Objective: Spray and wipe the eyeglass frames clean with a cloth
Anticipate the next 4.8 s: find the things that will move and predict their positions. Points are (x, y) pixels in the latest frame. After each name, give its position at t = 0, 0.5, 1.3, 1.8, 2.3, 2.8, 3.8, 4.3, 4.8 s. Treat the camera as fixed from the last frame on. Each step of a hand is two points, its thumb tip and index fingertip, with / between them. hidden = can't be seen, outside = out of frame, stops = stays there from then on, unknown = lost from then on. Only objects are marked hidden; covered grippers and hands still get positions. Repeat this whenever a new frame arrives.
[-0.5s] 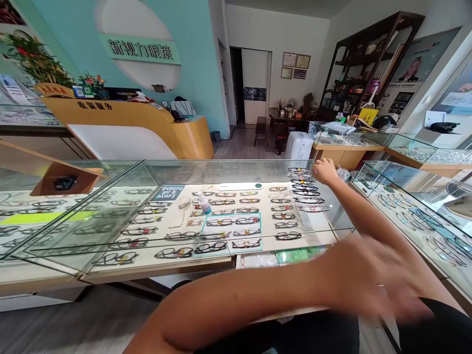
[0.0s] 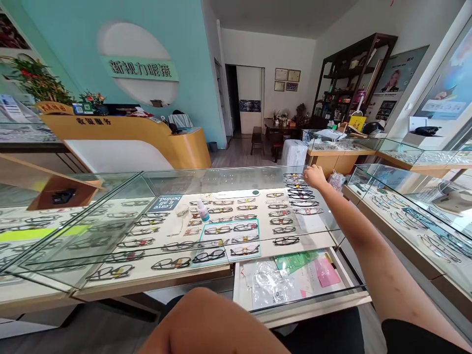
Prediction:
black-framed eyeglasses: (286, 240) (286, 240) (286, 240) (286, 240) (286, 240) (286, 240) (290, 238) (296, 265) (285, 210)

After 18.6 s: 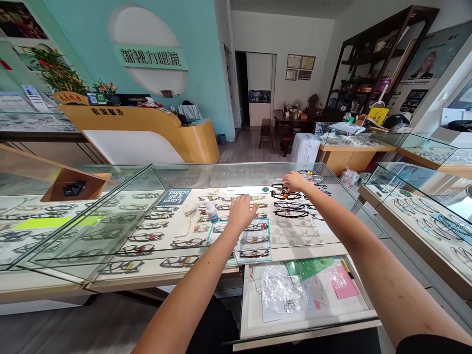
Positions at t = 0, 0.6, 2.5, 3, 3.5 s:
right hand: (282, 189)/(283, 183) (269, 187)/(270, 187) unknown

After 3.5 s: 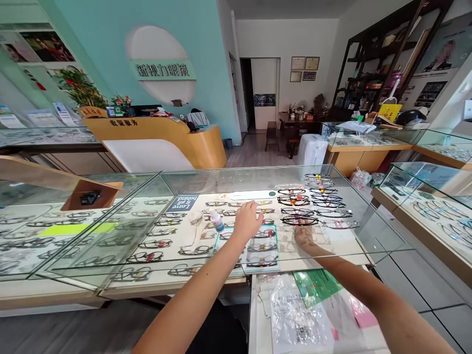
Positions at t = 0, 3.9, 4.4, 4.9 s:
small white spray bottle: (217, 220) (389, 213) (386, 213) hidden
left hand: (260, 212)/(260, 206) (251, 202)/(253, 198) (277, 225)/(270, 207) (276, 241)/(265, 214)
right hand: (284, 228)/(286, 220) (370, 206)/(377, 214) (368, 208)/(376, 214) unknown

